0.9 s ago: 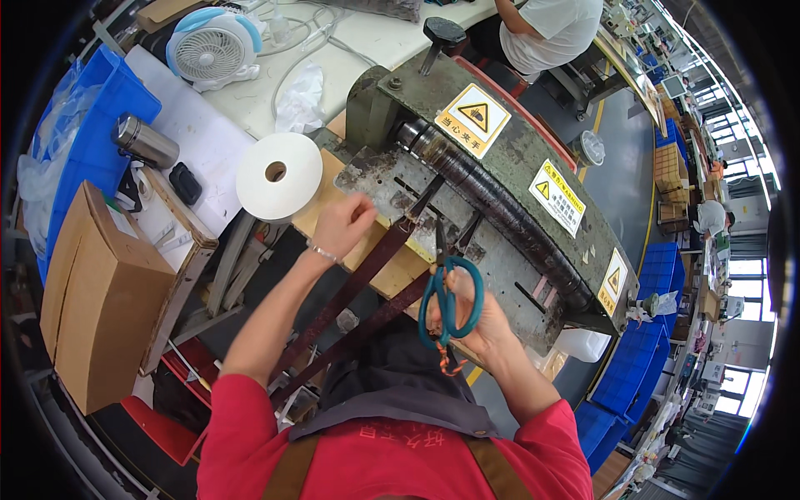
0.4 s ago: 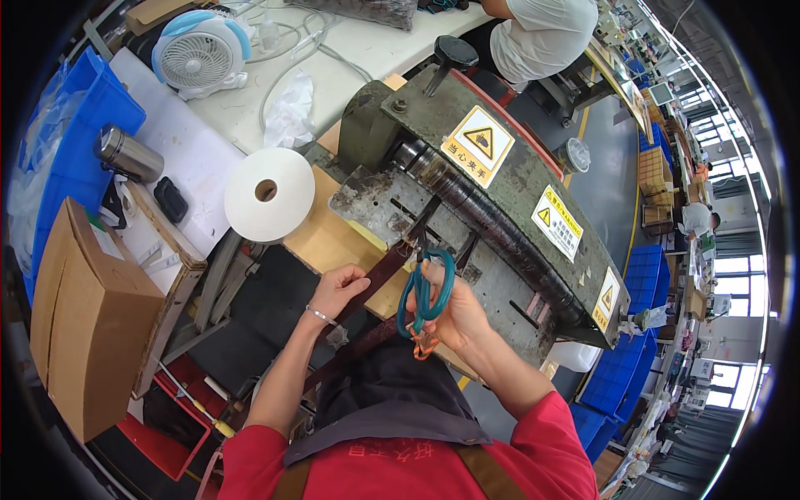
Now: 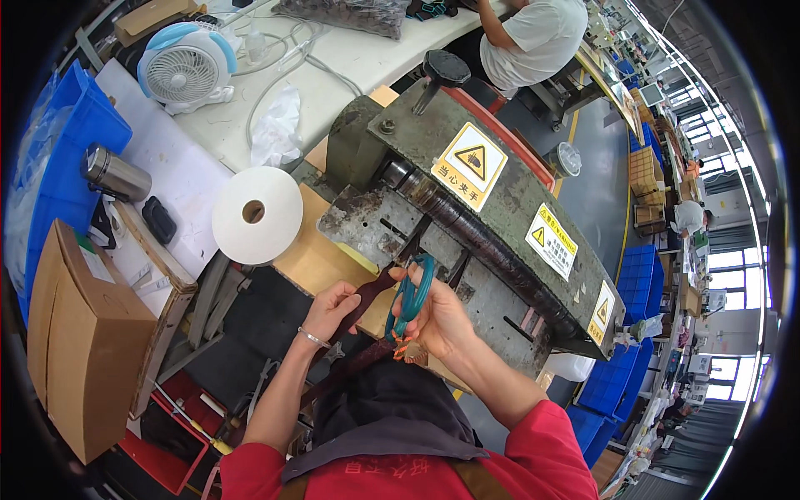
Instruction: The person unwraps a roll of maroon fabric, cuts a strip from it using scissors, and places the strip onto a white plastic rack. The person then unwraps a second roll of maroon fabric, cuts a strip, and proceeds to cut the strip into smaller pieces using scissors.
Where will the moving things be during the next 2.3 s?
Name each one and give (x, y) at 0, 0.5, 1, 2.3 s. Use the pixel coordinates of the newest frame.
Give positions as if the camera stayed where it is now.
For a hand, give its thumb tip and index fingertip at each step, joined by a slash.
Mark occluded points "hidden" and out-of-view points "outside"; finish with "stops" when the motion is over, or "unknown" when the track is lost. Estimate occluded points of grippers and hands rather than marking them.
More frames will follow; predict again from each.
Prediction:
teal-handled scissors: (411, 292) (418, 280) (422, 279) (428, 269)
left hand: (358, 295)/(360, 299) (380, 286)/(381, 291) (380, 291)/(383, 289) (390, 279)/(388, 291)
right hand: (418, 269)/(396, 274) (429, 253)/(406, 261) (429, 254)/(405, 265) (436, 239)/(413, 250)

